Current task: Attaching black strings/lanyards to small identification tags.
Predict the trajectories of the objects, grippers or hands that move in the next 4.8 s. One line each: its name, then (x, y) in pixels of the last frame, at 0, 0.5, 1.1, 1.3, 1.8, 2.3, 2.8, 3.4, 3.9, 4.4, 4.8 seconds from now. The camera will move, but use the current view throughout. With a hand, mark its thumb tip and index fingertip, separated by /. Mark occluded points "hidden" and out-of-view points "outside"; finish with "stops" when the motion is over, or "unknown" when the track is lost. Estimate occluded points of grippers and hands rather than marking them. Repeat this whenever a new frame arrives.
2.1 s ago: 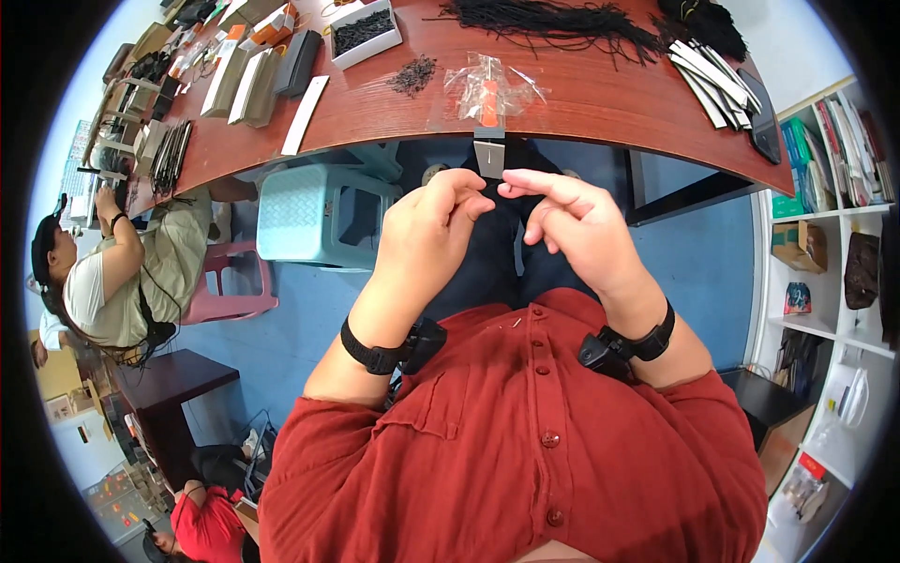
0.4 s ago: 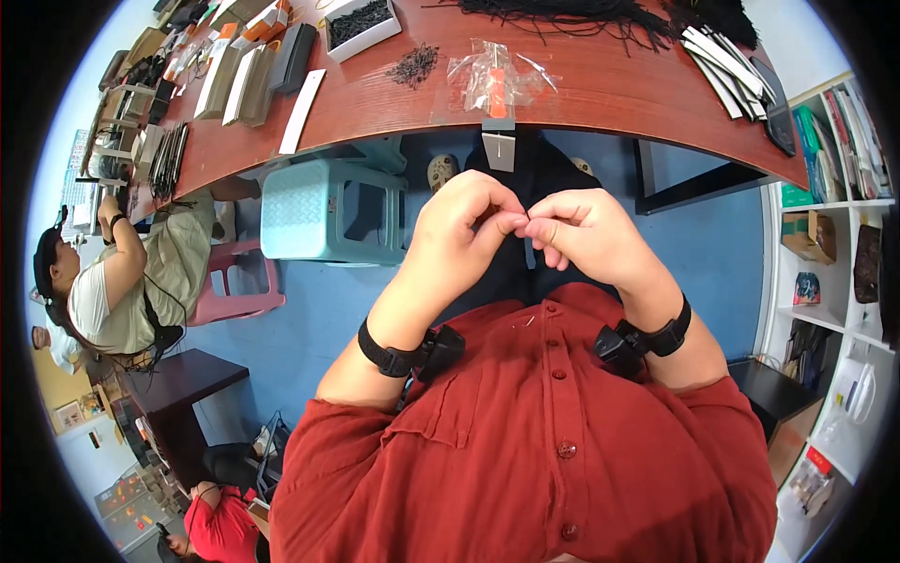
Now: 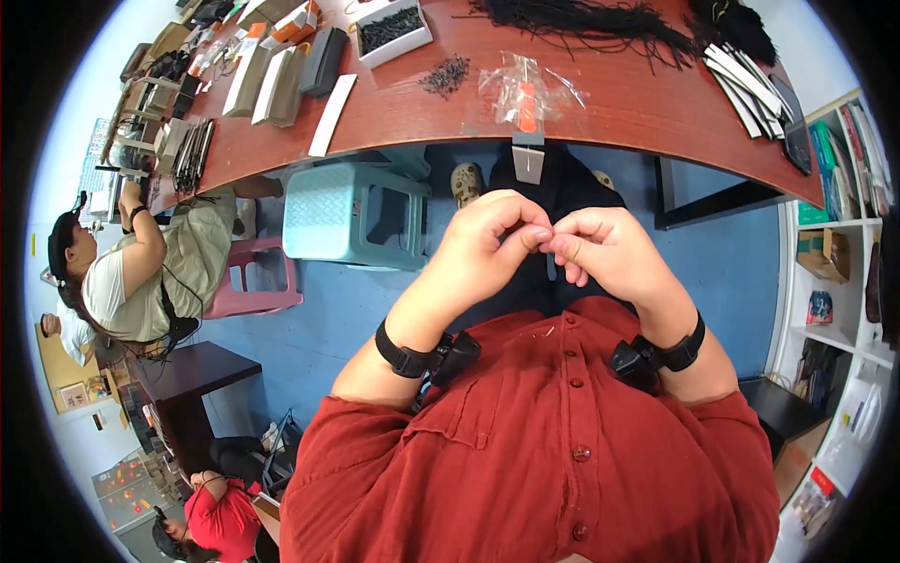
black string: (551, 236) (555, 230) (556, 181) (555, 192) (563, 199) (564, 203) (561, 217) (544, 196) (544, 233) (548, 240) (542, 241)
small black plastic fastener: hidden (424, 82) (508, 138) (552, 183) (562, 191) (562, 195) (562, 209) (543, 189) hidden hidden hidden
left hand: (540, 235)/(540, 225) (415, 85)/(412, 79) (490, 133)/(486, 124) (546, 190)/(516, 180) (554, 201)/(532, 204) (556, 211)/(545, 213) (549, 211)/(551, 199) (541, 195)/(542, 199) (547, 232)/(548, 234) (558, 242)/(552, 247) (549, 244)/(546, 247)
right hand: (552, 240)/(546, 248) (561, 227)/(562, 225) (560, 186)/(568, 188) (560, 191)/(568, 190) (570, 204)/(580, 206) (571, 204)/(576, 203) (565, 218)/(569, 214) (548, 215)/(547, 221) (556, 222)/(560, 211) (562, 239)/(563, 222) (556, 242)/(555, 237)

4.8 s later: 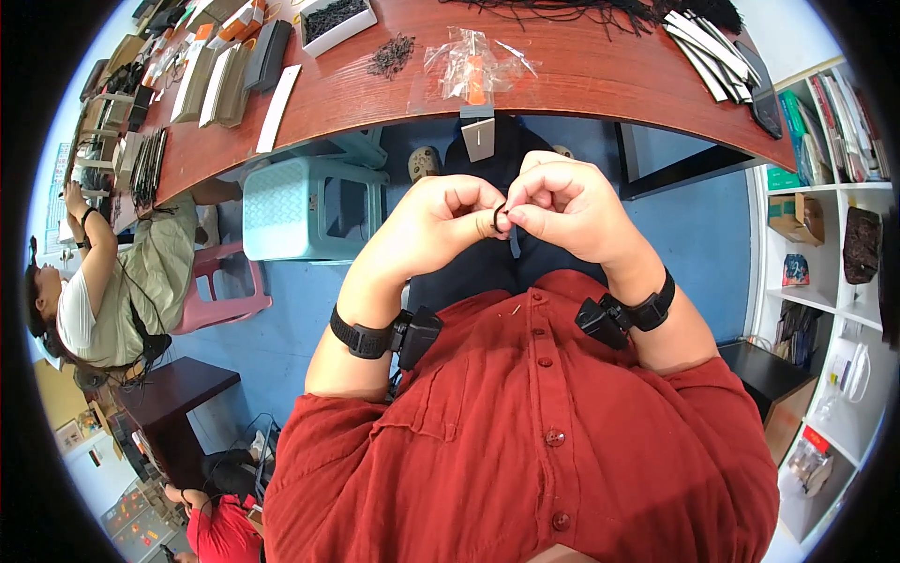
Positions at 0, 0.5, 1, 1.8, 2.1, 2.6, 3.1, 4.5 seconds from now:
black string: (498, 217) (507, 211) (507, 207) (520, 191) (512, 199) (510, 210) (512, 202) (487, 181)
small black plastic fastener: hidden (507, 210) (505, 204) (520, 186) (512, 196) (511, 206) hidden hidden
left hand: (506, 219)/(503, 222) (499, 214)/(497, 211) (501, 200)/(500, 206) (507, 195)/(503, 188) (500, 194)/(502, 178) (501, 201)/(500, 201) (497, 189)/(501, 191) (479, 210)/(480, 216)
right hand: (513, 216)/(512, 211) (524, 217)/(523, 210) (523, 207)/(518, 195) (521, 192)/(525, 186) (516, 203)/(518, 194) (516, 203)/(513, 205) (528, 200)/(512, 189) (498, 173)/(484, 168)

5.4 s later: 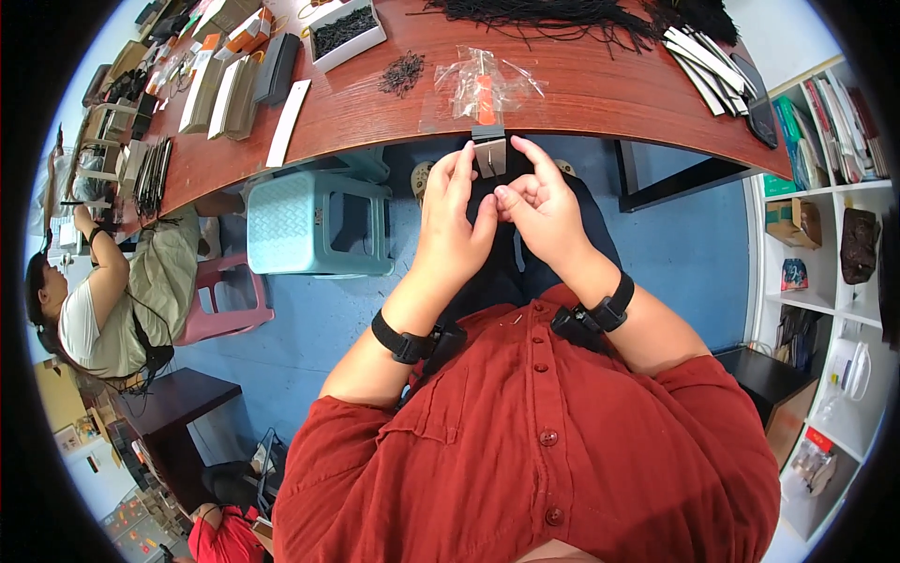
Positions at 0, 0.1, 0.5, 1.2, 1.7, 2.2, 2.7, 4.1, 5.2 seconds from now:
white paper tag: (489, 158) (490, 159) (488, 168) (496, 188) (504, 191) (523, 223) hidden (710, 47) (717, 48)
black string: (495, 180) (495, 180) (496, 185) (500, 193) (501, 197) (520, 220) hidden hidden hidden
white paper tag: hidden hidden hidden hidden hidden hidden hidden (283, 103) (497, 187)
left hand: (487, 199)/(470, 143) (485, 200)/(473, 144) (479, 200)/(475, 159) (485, 194)/(488, 182) (489, 174)/(491, 181) (507, 236)/(522, 212) (530, 259)/(521, 256) (320, 123)/(308, 111) (492, 186)/(495, 190)
right hand: (501, 191)/(506, 152) (499, 193)/(504, 150) (499, 198)/(499, 160) (504, 191)/(504, 211) (507, 193)/(518, 214) (507, 220)/(503, 206) (527, 247)/(516, 256) (715, 62)/(731, 61) (509, 172)/(512, 172)

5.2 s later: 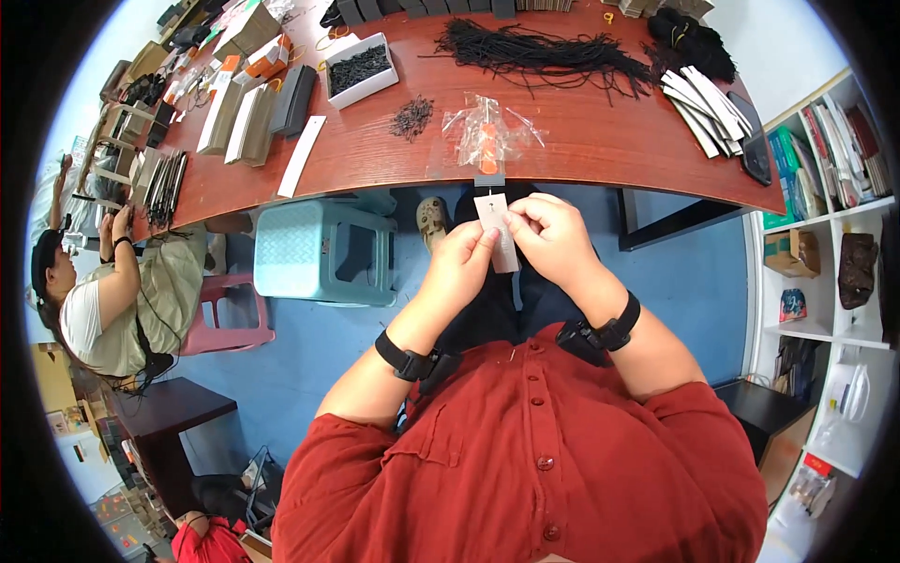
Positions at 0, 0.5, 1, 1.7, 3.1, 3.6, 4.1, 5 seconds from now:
white paper tag: (496, 232) (490, 203) stops
black string: hidden (530, 80) (576, 171) (521, 212) (519, 255) (522, 270) (526, 248) (522, 241)
small black plastic fastener: hidden hidden hidden hidden hidden (396, 117) (479, 188) (520, 232)
left hand: (493, 230)/(495, 233) (467, 228)/(464, 221) (562, 192)/(585, 195) (370, 202)/(384, 198) (493, 227)/(498, 221) (391, 118)/(386, 114) (466, 197)/(468, 190) (509, 243)/(504, 246)
right hand: (509, 217)/(512, 217) (527, 96)/(539, 92) (592, 233)/(584, 223) (685, 229)/(676, 227) (524, 247)/(518, 255) (526, 259)/(522, 264) (529, 237)/(529, 240) (526, 240)/(533, 248)

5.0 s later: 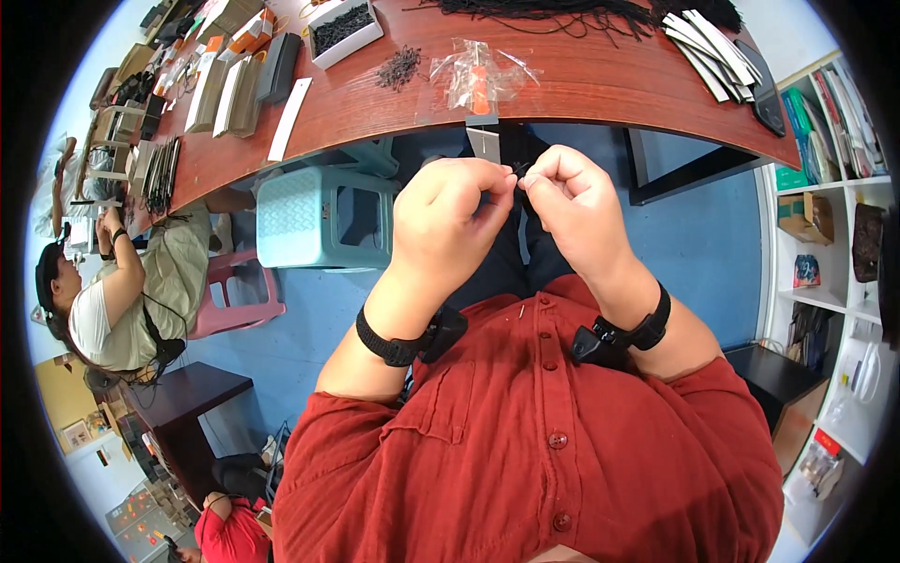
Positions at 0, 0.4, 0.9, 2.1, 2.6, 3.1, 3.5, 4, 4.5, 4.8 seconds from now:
black string: (519, 182) (521, 188) (515, 184) (502, 245) (517, 218) (535, 212) (546, 198) (547, 205) (522, 214) (521, 224)
small black plastic fastener: (516, 172) (520, 179) hidden hidden (511, 220) (508, 208) (523, 206) (518, 199) (519, 207) (517, 216)
left hand: (506, 185)/(499, 186) (514, 189)/(506, 168) (515, 184)/(514, 176) (510, 247)/(507, 245) (506, 223)/(504, 224) (505, 218)/(502, 215) (509, 206)/(499, 202) (505, 202)/(510, 192) (506, 207)/(507, 198) (507, 206)/(508, 202)
right hand: (524, 181)/(531, 189) (522, 181)/(520, 178) (519, 184)/(511, 178) (515, 238)/(510, 233) (524, 222)/(527, 214) (524, 228)/(520, 209) (524, 209)/(527, 206) (524, 208)/(525, 199) (532, 199)/(530, 200) (521, 207)/(517, 216)

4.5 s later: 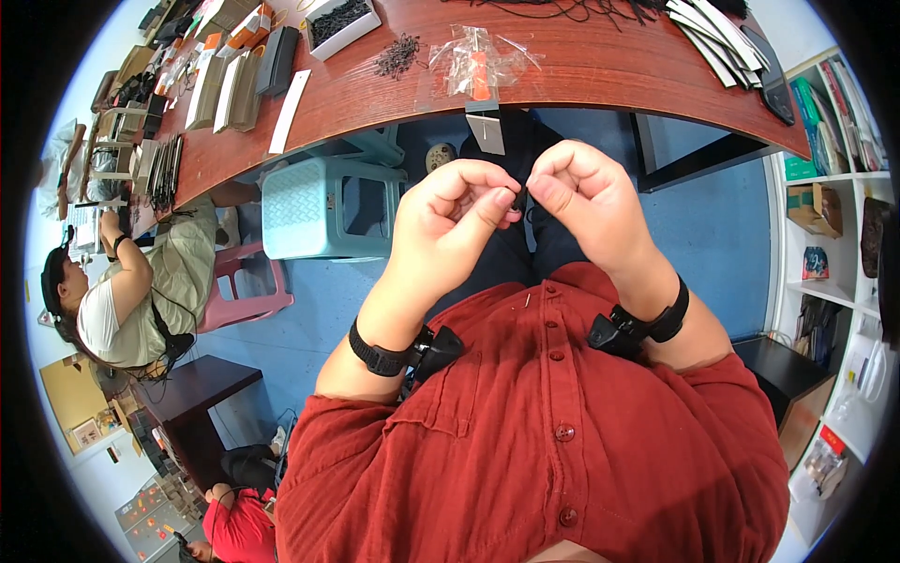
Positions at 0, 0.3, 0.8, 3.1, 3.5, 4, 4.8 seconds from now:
white paper tag: (487, 134) (487, 134) (487, 134) (487, 134) (487, 134) (486, 143) (505, 174)
black string: (523, 201) (523, 211) (521, 209) (486, 146) (500, 154) (496, 157) (510, 177)
left hand: (507, 194)/(508, 184) (508, 193)/(509, 189) (512, 192)/(516, 188) (496, 212)/(493, 208) (483, 179)/(462, 128) (490, 187)/(467, 124) (493, 179)/(493, 168)
right hand: (533, 186)/(532, 187) (523, 194)/(519, 203) (527, 198)/(518, 194) (500, 174)/(485, 161) (516, 167)/(511, 135) (504, 178)/(506, 125) (509, 179)/(512, 195)

